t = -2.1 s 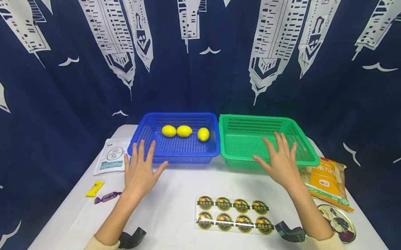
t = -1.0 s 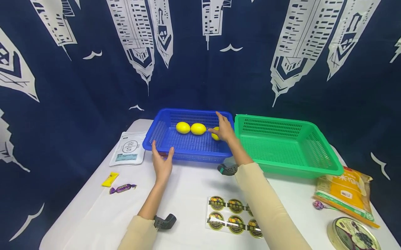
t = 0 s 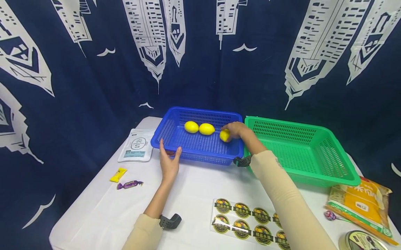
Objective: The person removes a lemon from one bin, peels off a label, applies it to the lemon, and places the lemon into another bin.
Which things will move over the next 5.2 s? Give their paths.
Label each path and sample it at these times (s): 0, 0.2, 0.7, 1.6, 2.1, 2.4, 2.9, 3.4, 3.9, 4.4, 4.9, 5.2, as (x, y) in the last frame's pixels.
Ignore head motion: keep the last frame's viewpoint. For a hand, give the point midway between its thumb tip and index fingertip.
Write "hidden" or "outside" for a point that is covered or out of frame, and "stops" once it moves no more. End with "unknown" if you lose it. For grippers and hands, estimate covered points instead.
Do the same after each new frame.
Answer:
yellow lemon: (225, 135) (225, 137) (224, 140) (224, 141) (222, 139) (222, 134) (232, 134) (256, 177) (249, 193) stops
left hand: (175, 143) (175, 144) (175, 143) (175, 144) (175, 144) (175, 142) (176, 141) (176, 142) (175, 145) (210, 175) (228, 204) (227, 203)
right hand: (228, 135) (228, 136) (227, 139) (226, 142) (225, 139) (225, 134) (234, 135) (257, 176) (250, 191) stops

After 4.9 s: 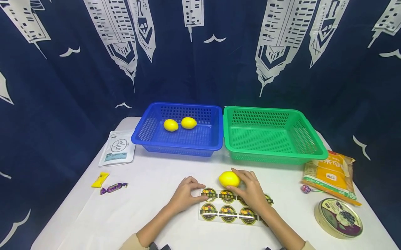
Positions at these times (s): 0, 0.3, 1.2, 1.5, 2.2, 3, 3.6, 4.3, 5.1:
round black and gold sticker: (209, 194) (209, 194) (213, 198) (212, 198) (239, 185) (232, 183) stops
sheet of round stickers: (237, 206) (236, 206) (240, 210) (240, 211) (239, 215) stops
left hand: (211, 193) (210, 192) (213, 194) (212, 190) (208, 183) (232, 181) (232, 182) (232, 181) (231, 177)
right hand: (233, 179) (233, 178) (220, 193) (221, 193) (247, 183) (238, 177) (237, 177) (234, 182) (235, 183)

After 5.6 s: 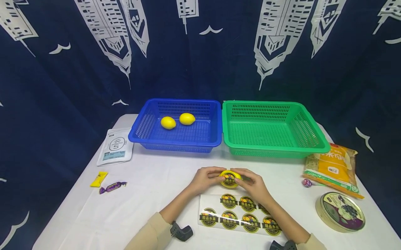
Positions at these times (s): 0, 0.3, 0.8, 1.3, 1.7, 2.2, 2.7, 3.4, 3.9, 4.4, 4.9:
yellow lemon: (230, 178) (231, 178) (228, 178) (228, 178) (228, 178) (232, 173) (270, 118) (279, 123) (277, 133) (272, 133) (272, 133)
round black and gold sticker: (230, 181) (231, 181) (228, 179) (228, 179) (227, 180) (232, 174) (272, 119) (280, 123) (278, 132) (274, 132) (274, 132)
left hand: (229, 174) (230, 174) (233, 179) (233, 180) (233, 180) (239, 173) (277, 120) (287, 123) (285, 132) (277, 120) (196, 127)
right hand: (237, 176) (239, 174) (239, 173) (258, 159) (294, 148) (296, 148) (297, 148) (299, 149) (298, 150) (297, 149) (292, 145)

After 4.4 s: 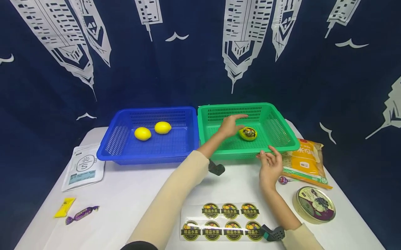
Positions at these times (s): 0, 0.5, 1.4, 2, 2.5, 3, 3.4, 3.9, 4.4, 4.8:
yellow lemon: (163, 128) (163, 128) (163, 128) (163, 128) (159, 128) (157, 131) (150, 121) (194, 168) (204, 190) (204, 189)
left hand: (250, 121) (169, 136) (132, 152) (132, 152) (132, 153) (132, 153) (133, 152) (133, 152) (132, 153) (176, 180)
right hand: (270, 149) (265, 146) (162, 109) (159, 118) (161, 125) (159, 129) (153, 120) (196, 168) (207, 189) (208, 188)

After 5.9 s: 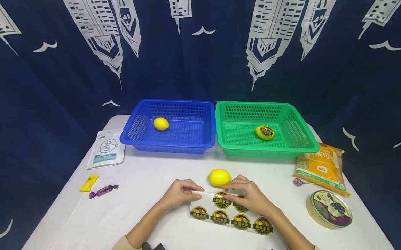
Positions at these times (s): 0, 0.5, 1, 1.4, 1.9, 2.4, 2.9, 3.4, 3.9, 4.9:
round black and gold sticker: (221, 200) (220, 199) (221, 198) (231, 184) (223, 182) (221, 181) stops
left hand: (206, 193) (205, 192) (202, 194) (211, 177) (223, 179) (223, 179) (223, 179) (222, 178) (222, 177) (218, 176)
right hand: (228, 193) (227, 194) (231, 193) (239, 179) (230, 176) (228, 175) (226, 175) (225, 179) (224, 180) (227, 176)

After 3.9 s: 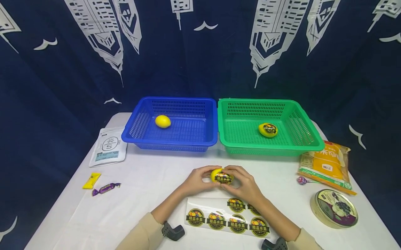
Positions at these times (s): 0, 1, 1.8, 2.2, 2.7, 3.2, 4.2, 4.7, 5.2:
yellow lemon: (221, 176) (221, 177) (220, 177) (224, 155) (246, 108) (249, 113) (247, 126) (243, 126) (243, 126)
round black and gold sticker: (222, 178) (221, 180) (219, 178) (222, 156) (246, 108) (250, 113) (248, 125) (244, 125) (244, 125)
left hand: (225, 175) (221, 175) (225, 177) (227, 155) (252, 109) (257, 114) (255, 126) (251, 119) (170, 122)
right hand: (226, 179) (230, 175) (263, 153) (286, 146) (287, 146) (288, 147) (287, 147) (287, 147) (279, 146)

